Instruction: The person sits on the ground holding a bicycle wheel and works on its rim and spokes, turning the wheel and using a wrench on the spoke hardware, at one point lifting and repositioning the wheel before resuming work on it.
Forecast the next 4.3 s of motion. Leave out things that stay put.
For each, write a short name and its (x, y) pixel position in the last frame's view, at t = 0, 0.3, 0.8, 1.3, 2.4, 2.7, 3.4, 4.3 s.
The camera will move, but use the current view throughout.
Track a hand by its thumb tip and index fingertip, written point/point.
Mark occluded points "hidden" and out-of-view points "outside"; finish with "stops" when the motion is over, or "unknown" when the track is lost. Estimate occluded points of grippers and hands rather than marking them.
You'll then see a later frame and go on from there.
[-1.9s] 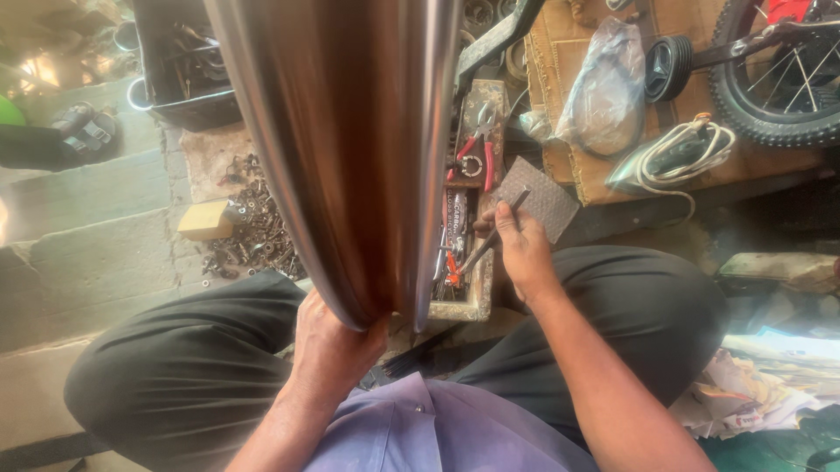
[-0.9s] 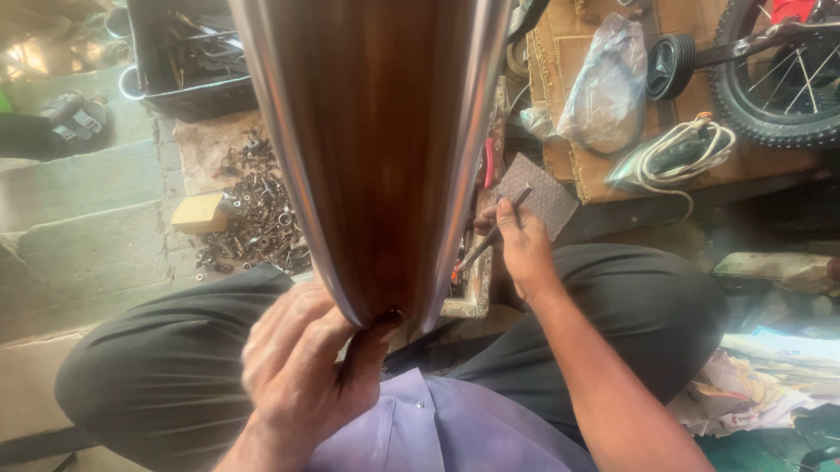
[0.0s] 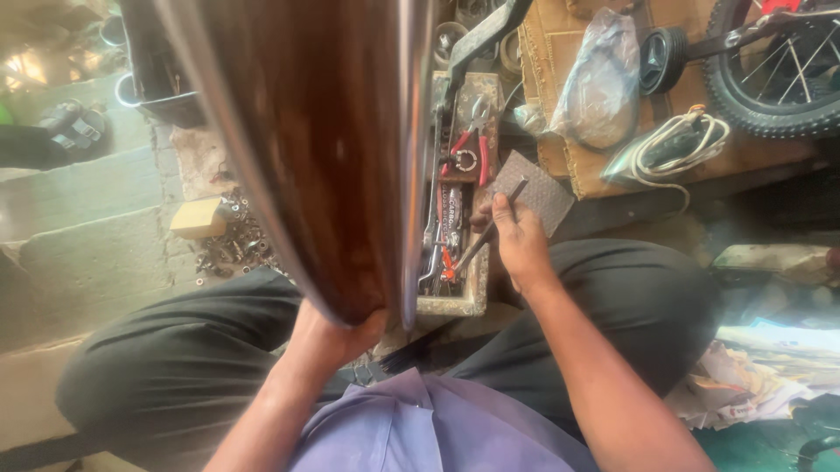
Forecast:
bicycle wheel with rusty steel rim: (322, 144) (389, 110) outside outside outside outside outside outside
long metal wrench: (490, 228) (524, 198) hidden hidden hidden hidden hidden hidden
left hand: (380, 313)/(378, 291) (403, 311)/(396, 269) unknown
right hand: (501, 196)/(484, 211) (526, 186)/(510, 205) unknown

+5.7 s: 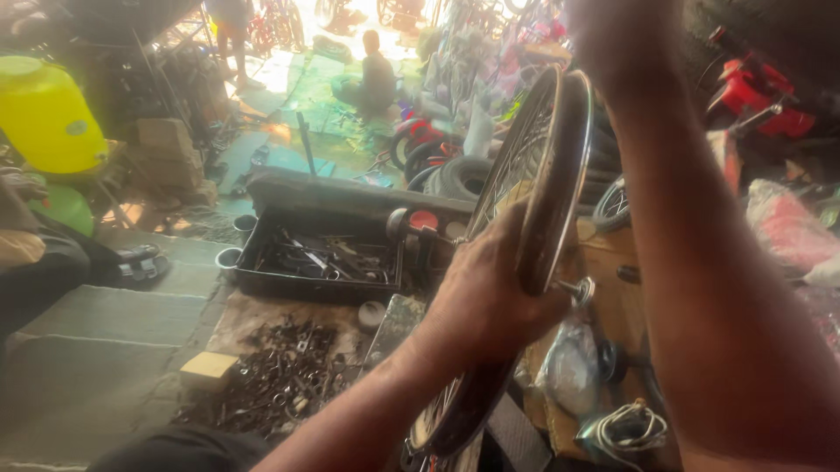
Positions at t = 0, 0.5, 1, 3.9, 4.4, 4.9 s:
bicycle wheel with rusty steel rim: (505, 256) (506, 280) (398, 326) stops
long metal wrench: hidden (625, 359) hidden outside stops
left hand: (562, 297)/(547, 213) outside/(418, 418) outside outside outside/(387, 467) outside/(396, 458)
right hand: outside (604, 364)/(594, 360) outside (508, 304)/(520, 280) (451, 462)/outside (452, 459)/(438, 463)

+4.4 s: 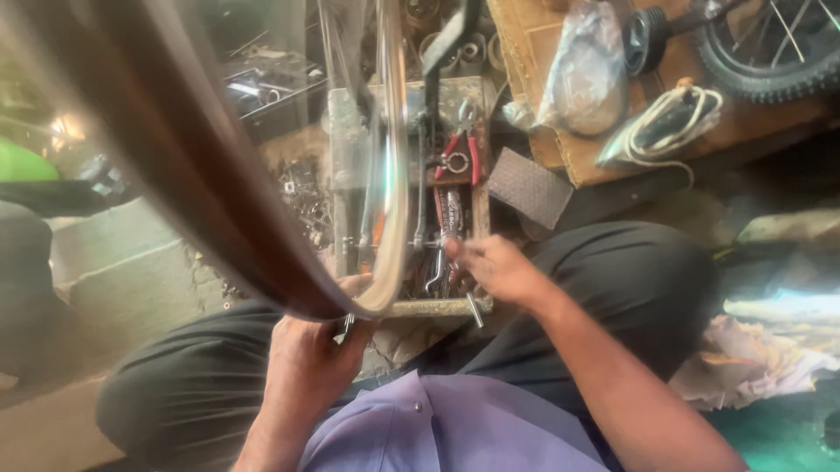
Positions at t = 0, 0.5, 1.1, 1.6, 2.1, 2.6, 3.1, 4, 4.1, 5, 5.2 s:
bicycle wheel with rusty steel rim: (262, 151) (262, 151) (262, 151) (262, 151) (254, 157) (414, 130) (405, 137) (397, 140) (399, 140) (381, 147) (380, 149)
left hand: (369, 315)/(364, 289) (356, 307)/(363, 283) (358, 306)/(363, 283) (356, 305)/(364, 282) (406, 341)/(342, 267) (362, 304)/(364, 257) (384, 299)/(373, 272) (378, 303)/(374, 281) (378, 304)/(375, 281) (373, 318)/(327, 279) (377, 308)/(337, 276)
right hand: (450, 241)/(450, 264) (446, 242)/(441, 244) (443, 241)/(441, 241) (444, 242)/(442, 242) (417, 248)/(435, 205) (439, 244)/(439, 230) (437, 245)/(437, 233) (438, 248)/(437, 234) (438, 247)/(439, 237) (440, 236)/(442, 238) (442, 236)/(444, 239)

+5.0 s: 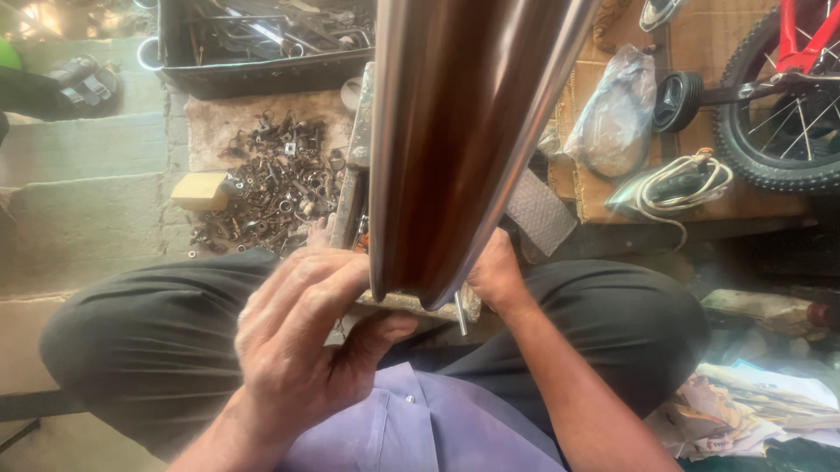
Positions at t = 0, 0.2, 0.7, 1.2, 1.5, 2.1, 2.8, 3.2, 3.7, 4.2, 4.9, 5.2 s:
bicycle wheel with rusty steel rim: (462, 138) (456, 140) (455, 139) (450, 144) (427, 148) (472, 95) outside outside outside outside outside outside
left hand: (416, 311)/(380, 259) (418, 301)/(387, 259) (395, 292)/(389, 273) (372, 293)/(382, 280) (378, 297)/(382, 284) (405, 303)/(399, 227) unknown
right hand: (448, 239)/(449, 240) (450, 239)/(450, 242) (449, 244)/(451, 243) (450, 240)/(451, 242) (441, 252)/(443, 228) (440, 275)/(446, 268) unknown

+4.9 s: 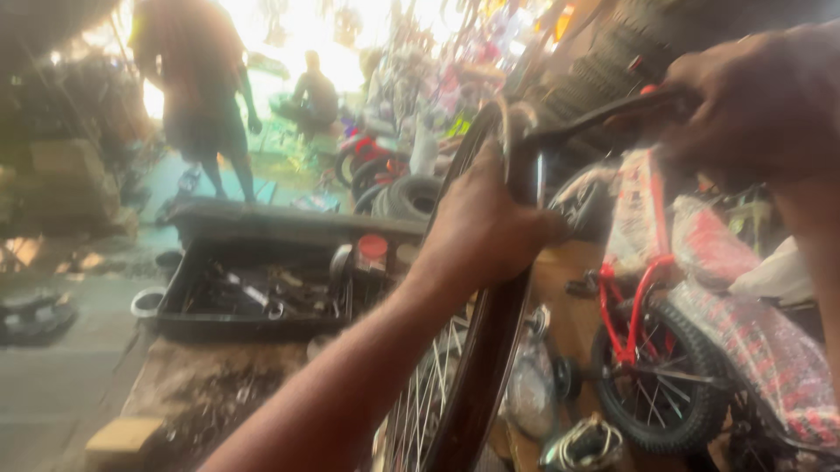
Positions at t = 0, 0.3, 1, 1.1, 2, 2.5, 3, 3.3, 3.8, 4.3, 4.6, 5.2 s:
bicycle wheel with rusty steel rim: (466, 288) (461, 301) (418, 403) (418, 403) (418, 403) (418, 403) (418, 403) (418, 403) (418, 403) (418, 403) (418, 403) (478, 364)
long metal wrench: (623, 109) (644, 114) outside outside hidden hidden hidden hidden hidden hidden hidden hidden
left hand: (560, 221)/(499, 151) (553, 228)/(500, 166) outside outside outside outside outside outside outside outside outside outside/(456, 376)
right hand: (650, 135)/(670, 115) (674, 96)/(727, 71) unknown

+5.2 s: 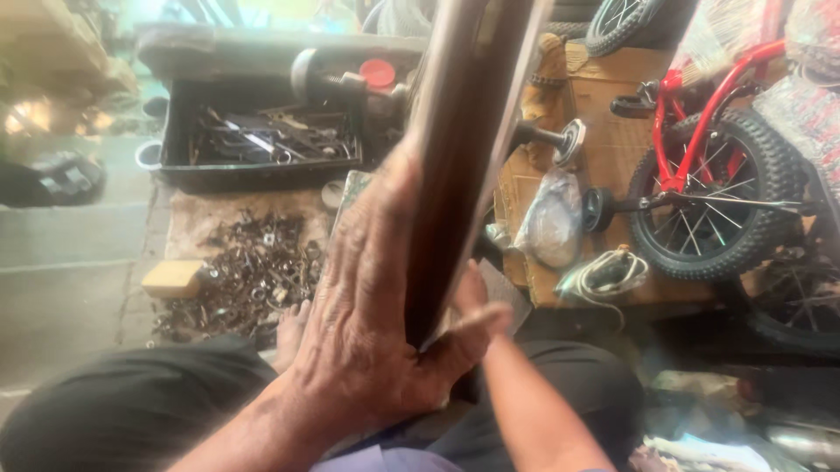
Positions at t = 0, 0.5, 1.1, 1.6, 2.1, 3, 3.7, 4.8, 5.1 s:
bicycle wheel with rusty steel rim: (459, 164) (418, 157) (471, 68) (471, 68) (471, 68) (471, 68) (471, 68) (471, 68) (454, 86)
left hand: (493, 323)/(400, 165) (473, 286)/(400, 127) (346, 65)/(319, 44) (353, 36)/(344, 41) (352, 20)/(344, 35) (356, 52)/(349, 64) (354, 47)/(344, 58) (376, 14)/(359, 20) outside
right hand: (458, 247)/(452, 255) (444, 251)/(445, 235) (453, 326)/(464, 332) (563, 83)/(569, 82) (565, 92)/(567, 94) (564, 95)/(565, 97) (567, 77)/(566, 81) (559, 122)/(546, 120) (581, 132)/(559, 123)

